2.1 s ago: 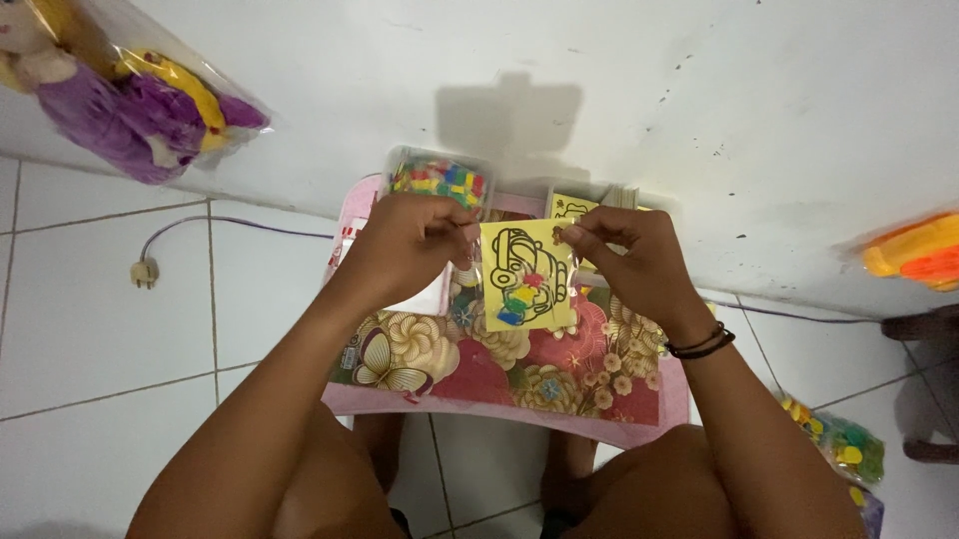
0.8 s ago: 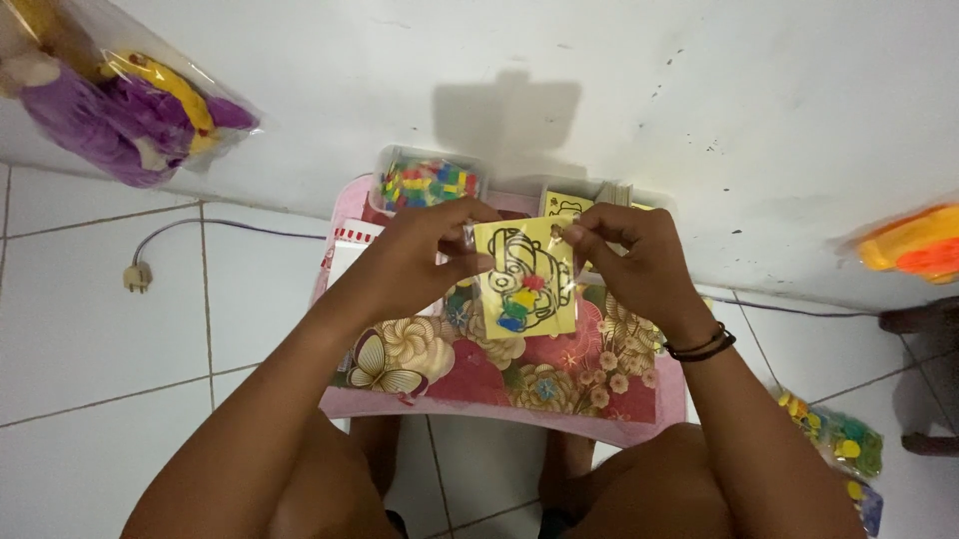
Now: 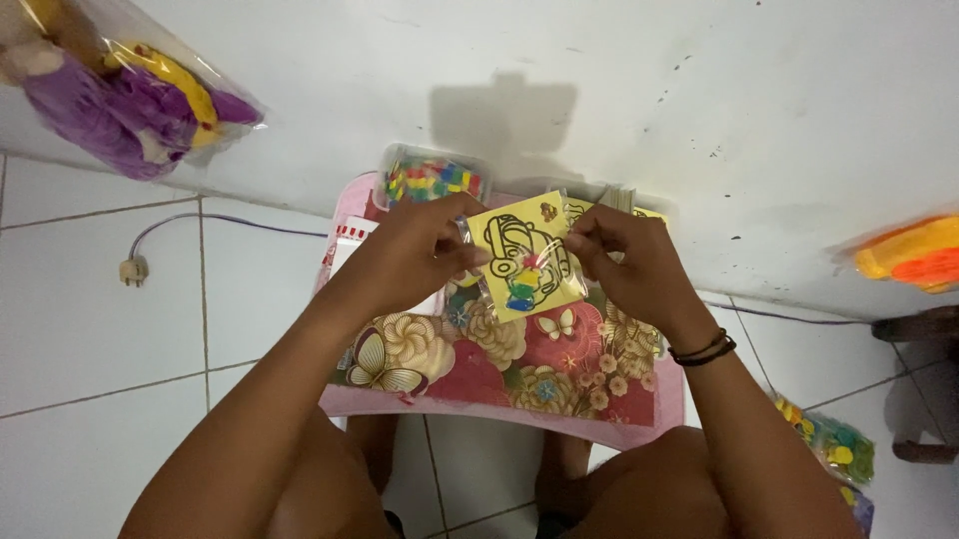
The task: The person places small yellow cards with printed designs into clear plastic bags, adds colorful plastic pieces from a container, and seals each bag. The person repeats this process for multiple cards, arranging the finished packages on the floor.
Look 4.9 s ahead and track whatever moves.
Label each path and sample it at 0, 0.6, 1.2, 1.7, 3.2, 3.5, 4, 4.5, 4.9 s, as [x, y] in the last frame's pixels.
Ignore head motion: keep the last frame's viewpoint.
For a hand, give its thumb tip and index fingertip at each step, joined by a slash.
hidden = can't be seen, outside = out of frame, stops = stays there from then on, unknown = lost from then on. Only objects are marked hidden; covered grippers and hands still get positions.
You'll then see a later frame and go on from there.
bagged yellow car card with colorful pieces: [526, 256] [536, 241] [543, 246] [575, 250] [772, 329] [753, 337] [701, 323] [701, 314] [688, 317]
left hand: [478, 259]/[488, 217] [481, 262]/[488, 240] [490, 249]/[492, 252] [528, 260]/[518, 264] [708, 347]/[710, 341] [728, 342]/[732, 339] [715, 325]/[717, 323] stops
right hand: [575, 238]/[571, 248] [591, 227]/[591, 243] [587, 240]/[593, 244] [624, 247]/[638, 252] [803, 321]/[794, 313] [776, 333]/[769, 329] [729, 326]/[723, 326] [697, 322]/[729, 303] [678, 325]/[681, 308]

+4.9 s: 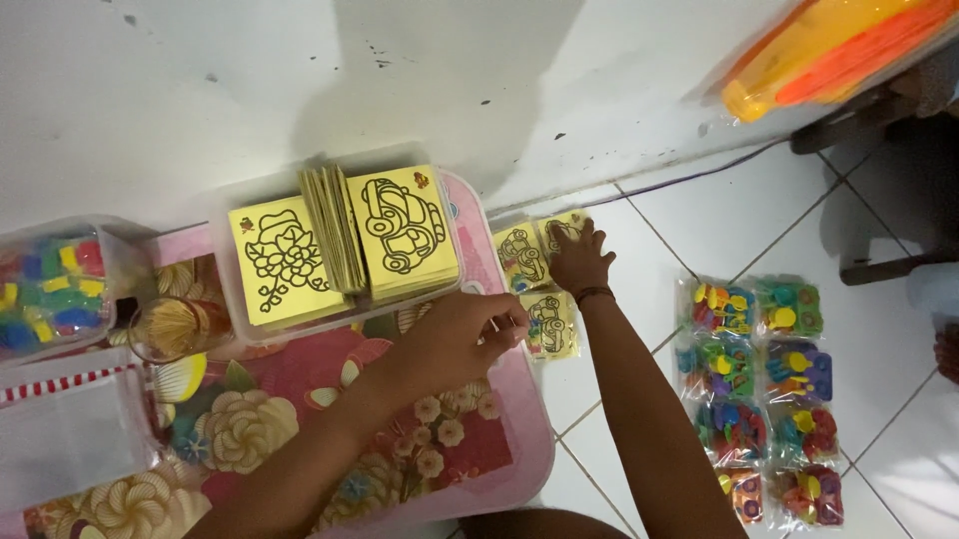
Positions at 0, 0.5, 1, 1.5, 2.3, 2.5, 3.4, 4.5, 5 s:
bagged yellow car card with colorful pieces: [565, 238] [569, 236] [528, 289] stops
left hand: [517, 334]/[527, 329] [512, 335]/[521, 333] [398, 420]/[422, 399] outside/[179, 486] outside outside outside outside/[21, 531] outside/[3, 525]
right hand: [555, 256]/[553, 230] [562, 253]/[564, 224] [494, 311]/[497, 306] [179, 502]/[205, 450] [202, 395]/[216, 406] [176, 402]/[205, 412] [221, 388]/[208, 330] [177, 388]/[184, 384] [137, 402]/[145, 374]

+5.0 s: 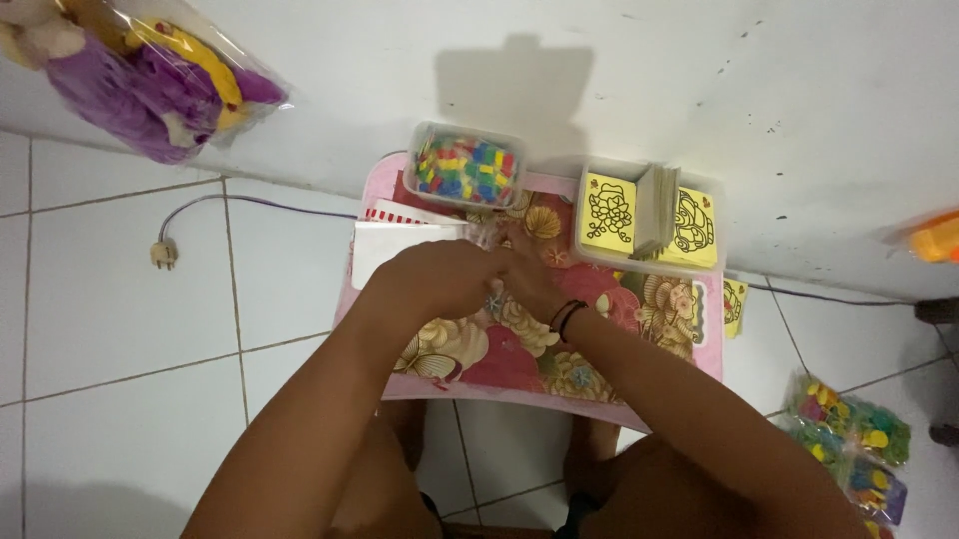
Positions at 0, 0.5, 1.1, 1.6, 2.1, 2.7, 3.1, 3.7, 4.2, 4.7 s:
clear plastic bag: [424, 243] [513, 237] [578, 278] [617, 299] [628, 288] [614, 277] [637, 266] [607, 277] [582, 214] [578, 260]
left hand: [480, 286]/[501, 275] [487, 262]/[501, 228] [546, 300]/[550, 291] [607, 300]/[614, 278] [607, 303]/[631, 282] [580, 284]/[585, 273] [575, 292]/[593, 265] [583, 297]/[581, 223] [537, 239]/[531, 226] [538, 270]/[543, 267]
right hand: [492, 258]/[495, 245] [549, 228]/[544, 230] [622, 272]/[620, 266] [636, 284]/[644, 264] [639, 294]/[648, 248] [663, 281]/[642, 256] [689, 216]/[624, 262] [632, 282]/[612, 283] [679, 185]/[644, 193] [607, 253]/[608, 225]

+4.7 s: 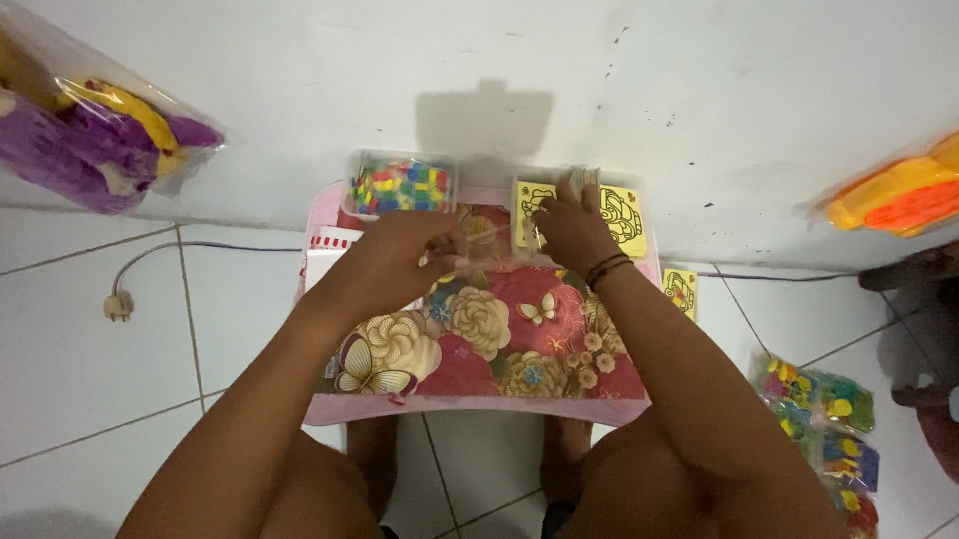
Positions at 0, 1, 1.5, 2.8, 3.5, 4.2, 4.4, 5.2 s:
clear plastic bag: [489, 247] [481, 267] [474, 250] [471, 231] [467, 223] [494, 227] [502, 237] [479, 255]
yellow flower card: [535, 210] [554, 180] [594, 169] [566, 175] [552, 175] [523, 213] [507, 232] [468, 265]
left hand: [453, 260]/[458, 257] [443, 260]/[448, 256] [454, 254]/[459, 239] [448, 242]/[462, 233] [460, 238]/[451, 205] [474, 242]/[479, 224] [491, 262]/[510, 233] [484, 248]/[496, 233]
right hand: [546, 250]/[543, 224] [621, 190]/[576, 156] [644, 182]/[667, 157] [616, 189]/[622, 156] [603, 190]/[615, 156] [577, 207]/[584, 173] [551, 216]/[564, 171] [522, 202]/[498, 203]

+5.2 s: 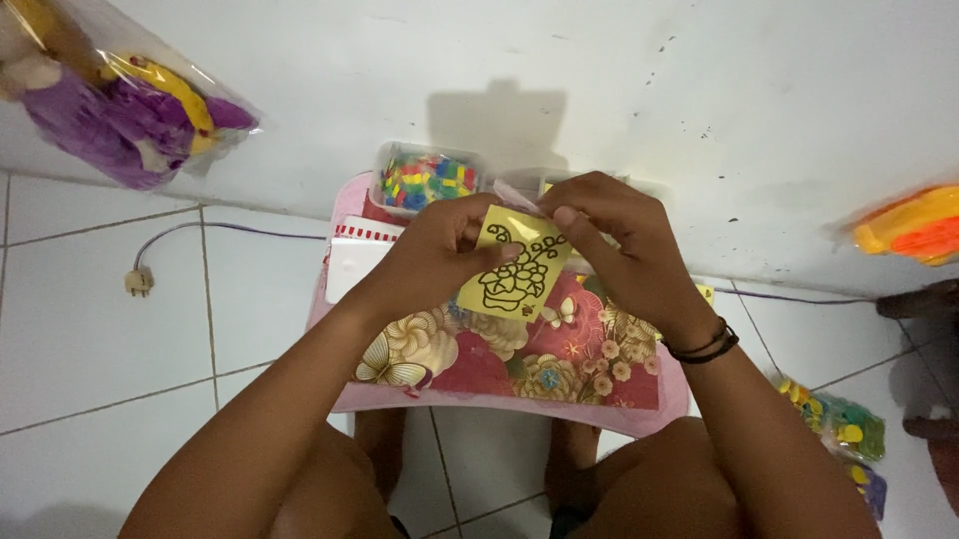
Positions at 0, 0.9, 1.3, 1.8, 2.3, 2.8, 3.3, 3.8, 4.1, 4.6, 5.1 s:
clear plastic bag: [515, 256] [511, 260] [513, 267] [513, 270] [522, 255] [518, 255] [509, 261] [472, 245] [451, 238] [437, 206] [431, 214]
yellow flower card: [514, 265] [508, 269] [511, 274] [510, 278] [516, 267] [511, 267] [501, 271] [462, 255] [440, 245] [429, 214] [423, 225]
left hand: [522, 249]/[533, 235] [511, 247]/[532, 223] [512, 256]/[528, 229] [519, 263]/[532, 239] [527, 275]/[532, 212] [523, 269]/[530, 207] [515, 278]/[523, 219] [457, 267]/[477, 210] [435, 259]/[452, 199] [434, 223]/[434, 156] [431, 240]/[431, 168]
right hand: [563, 206]/[538, 205] [553, 225]/[541, 224] [543, 235]/[536, 234] [534, 266]/[546, 256] [551, 231]/[545, 228] [544, 233]/[532, 231] [548, 231]/[546, 225] [565, 215]/[568, 212] [557, 215]/[563, 211] [532, 232]/[536, 224] [526, 237]/[522, 235]

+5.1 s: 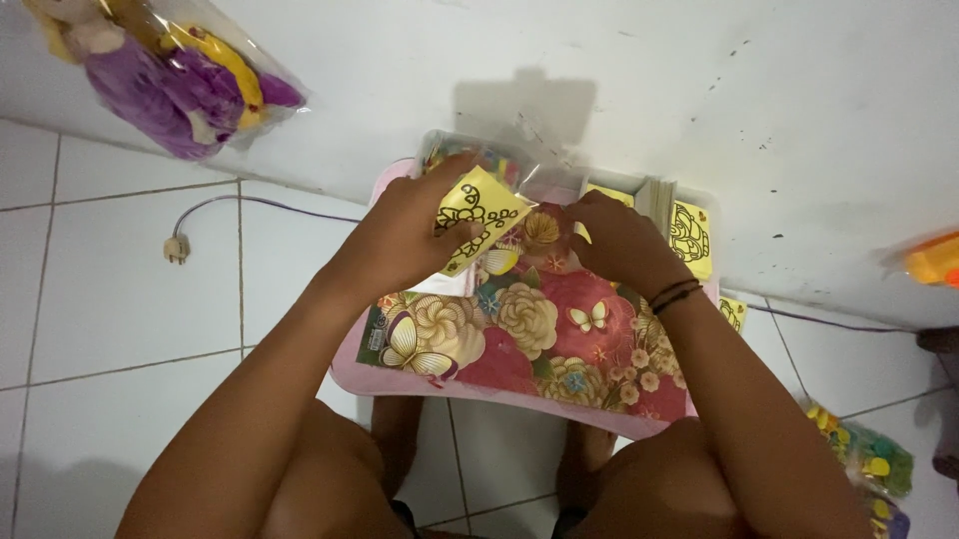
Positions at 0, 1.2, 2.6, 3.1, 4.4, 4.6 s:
clear plastic bag: [485, 207] [440, 199] [479, 253] [512, 274] [516, 293] [519, 295]
yellow flower card: [477, 217] [431, 212] [470, 261] [502, 282] [507, 303] [511, 304]
small packet of colorful pieces: hidden hidden [597, 180] [586, 218] [544, 272] [539, 270]
left hand: [484, 233]/[490, 160] [432, 218]/[442, 169] [471, 271]/[492, 210] [506, 287]/[539, 225] [527, 290]/[554, 220] [536, 295]/[555, 215]
right hand: [570, 237]/[565, 234] [481, 233]/[506, 226] [605, 178]/[635, 142] [614, 210]/[611, 199] [561, 283]/[559, 238] [554, 275]/[566, 231]

